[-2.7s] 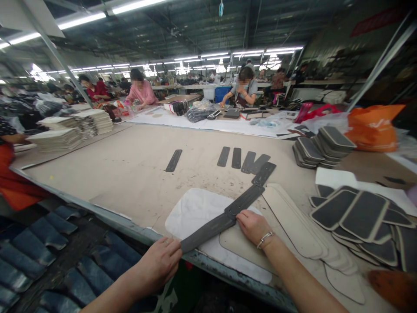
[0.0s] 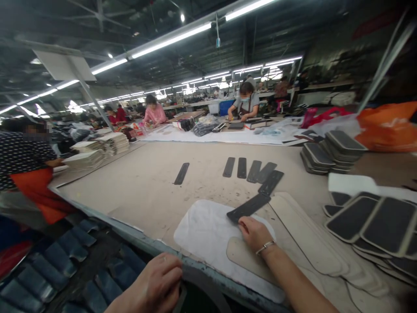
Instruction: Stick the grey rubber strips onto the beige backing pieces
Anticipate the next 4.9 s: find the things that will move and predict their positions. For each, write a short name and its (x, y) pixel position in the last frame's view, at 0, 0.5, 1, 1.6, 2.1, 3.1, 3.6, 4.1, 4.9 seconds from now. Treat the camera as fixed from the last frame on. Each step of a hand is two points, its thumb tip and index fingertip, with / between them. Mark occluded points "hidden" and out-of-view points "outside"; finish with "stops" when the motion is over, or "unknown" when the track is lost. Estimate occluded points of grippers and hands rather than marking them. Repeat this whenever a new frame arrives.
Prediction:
grey rubber strip: (205, 285) (234, 295) (242, 284) (253, 273) (261, 263) (267, 267) (265, 266) (265, 265) (270, 268)
grey rubber strip: (249, 207) (254, 213) stops
beige backing piece: (255, 262) (255, 262) (255, 262) (255, 262) (255, 262) (268, 269) (266, 268) (267, 267) (271, 269)
left hand: (178, 280)/(181, 289) (195, 280)/(196, 289) (209, 276)/(205, 281) (224, 259)/(223, 262) (239, 239)/(234, 240) (234, 243)/(234, 241) (233, 241)/(232, 238) (233, 242)/(233, 239) (235, 262)/(242, 257)
right hand: (243, 226)/(240, 225) (257, 234)/(254, 227) outside/(314, 303) (332, 305)/outside (327, 297)/(330, 311) (323, 297)/outside (327, 300)/outside (325, 297)/outside (318, 297)/outside

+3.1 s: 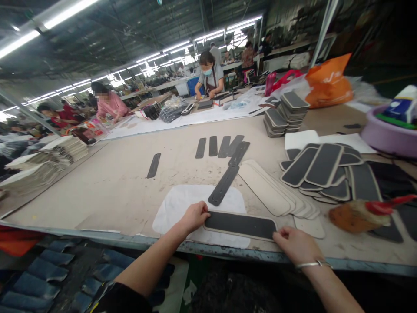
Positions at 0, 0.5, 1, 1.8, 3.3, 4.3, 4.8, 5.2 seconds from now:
grey rubber strip: (240, 225) (238, 225) (239, 224) (242, 225) (235, 221) (230, 222) (265, 174) (320, 177)
beige backing piece: (240, 226) (239, 225) (239, 225) (242, 226) (235, 222) (231, 223) (266, 175) (320, 177)
left hand: (207, 215)/(206, 214) (206, 214)/(205, 212) (206, 215)/(205, 213) (206, 231)/(212, 225) (264, 258)/(255, 225) (210, 229)/(211, 221) (281, 175)/(272, 170) (263, 177)/(258, 173)
right hand: (274, 233)/(279, 242) (276, 234)/(279, 242) (275, 232)/(279, 242) (271, 234)/(279, 244) (258, 241)/(262, 218) (283, 234)/(280, 219) (276, 236)/(274, 240) (278, 237)/(271, 236)

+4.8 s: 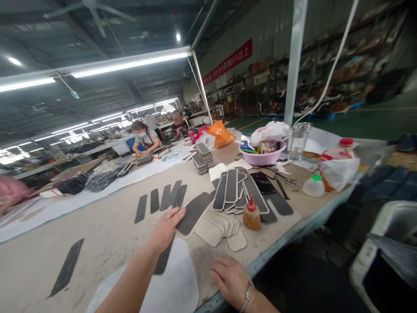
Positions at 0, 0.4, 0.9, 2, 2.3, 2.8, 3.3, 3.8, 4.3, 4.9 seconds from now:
grey rubber strip: (195, 213) (232, 196) stops
grey rubber strip: (164, 254) (164, 254) (164, 254) (164, 254) (164, 254) (165, 242) (154, 251) (145, 277) outside outside
beige backing piece: (195, 214) (232, 196) stops
beige backing piece: (208, 231) (208, 231) (198, 222) (197, 231) (184, 292) (176, 304) (170, 307) (157, 312) (147, 312) (147, 312)
left hand: (186, 217)/(187, 212) (190, 218)/(188, 215) (222, 250)/(210, 231) (194, 266)/(197, 266) outside/(160, 304) (155, 277)/(156, 276) (137, 279)/(141, 282) outside outside outside
right hand: (213, 273)/(214, 278) (214, 272)/(210, 275) (215, 276)/(212, 280) (218, 274)/(216, 278) (214, 272)/(209, 260) (207, 285)/(202, 269) (208, 284)/(204, 267) (195, 267)/(193, 252) (179, 244)/(178, 234) (191, 271)/(191, 264)

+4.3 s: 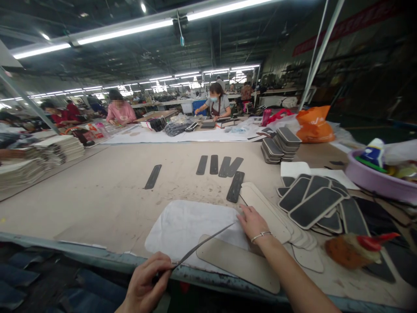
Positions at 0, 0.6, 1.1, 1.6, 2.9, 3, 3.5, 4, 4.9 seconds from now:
grey rubber strip: (203, 242) (210, 262) (223, 266) (239, 261) stops
beige backing piece: (238, 263) (238, 263) (238, 263) (238, 263) (248, 260) (247, 260) stops
left hand: (168, 273)/(174, 268) (168, 273)/(166, 283) (179, 261)/(175, 269) (203, 238)/(200, 243) (207, 240)/(203, 244) (207, 241)/(203, 245) (207, 241)/(202, 243) (204, 242)/(203, 239) (204, 242)/(203, 238)
right hand: (240, 215)/(239, 205) (262, 250)/(255, 242) (266, 268)/(266, 276) (276, 275)/(282, 292) (278, 276)/(280, 289) (278, 276)/(279, 289) (277, 275)/(280, 291) (276, 275)/(279, 291) (279, 273)/(291, 290)

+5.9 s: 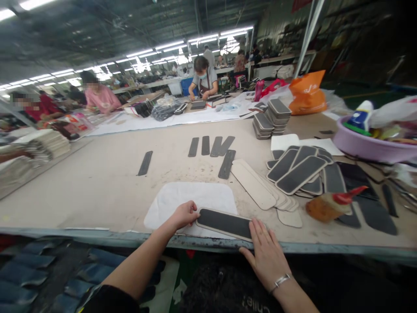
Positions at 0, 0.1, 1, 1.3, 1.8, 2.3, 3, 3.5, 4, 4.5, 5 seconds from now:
grey rubber strip: (225, 223) (226, 224) (229, 224) (235, 223) (244, 234) (269, 156) (294, 164) stops
grey rubber strip: (227, 164) (227, 164) (227, 164) (227, 164) (227, 164) (227, 164) (227, 164) (227, 164) (227, 164) (227, 162) (222, 191)
beige backing piece: (225, 224) (226, 225) (229, 225) (235, 224) (244, 235) (269, 157) (294, 164) stops
beige backing piece: (253, 183) (253, 183) (253, 183) (253, 183) (253, 183) (253, 183) (250, 178) (235, 211) (228, 213) stops
left hand: (198, 216)/(196, 212) (197, 215)/(196, 212) (207, 219)/(208, 211) (216, 216)/(215, 217) (228, 221)/(218, 229) (268, 153)/(268, 156) (269, 202)/(263, 197) (202, 220)/(215, 221) (222, 180)/(219, 183) (225, 178)/(223, 179) (203, 192)/(203, 195)
right hand: (241, 246)/(250, 223) (241, 247)/(250, 223) (255, 242)/(264, 222) (277, 236)/(278, 219) (300, 231)/(291, 236) (291, 230)/(277, 222) (282, 233)/(273, 224) (280, 236)/(273, 227) (274, 235)/(271, 226) (275, 235)/(271, 226) (270, 227)/(266, 218)

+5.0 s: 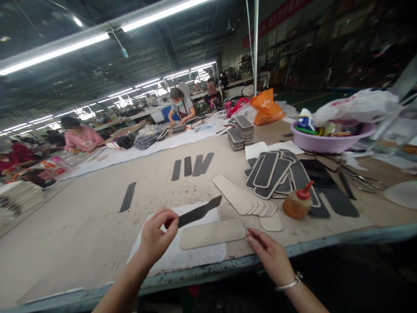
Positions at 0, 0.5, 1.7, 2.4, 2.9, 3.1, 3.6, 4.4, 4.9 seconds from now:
grey rubber strip: (197, 212) (202, 247) (215, 234) (214, 234) (214, 234) (214, 235) stops
left hand: (176, 219)/(176, 222) (161, 248)/(161, 256) (183, 235)/(182, 239) (183, 235)/(183, 239) (183, 236)/(183, 239) (183, 236)/(182, 239) (173, 243)/(178, 240) (207, 254)/(210, 245) (209, 250)/(212, 245)
right hand: (250, 239)/(248, 229) (240, 241)/(241, 247) (238, 228)/(244, 229) (239, 227)/(243, 226) stops

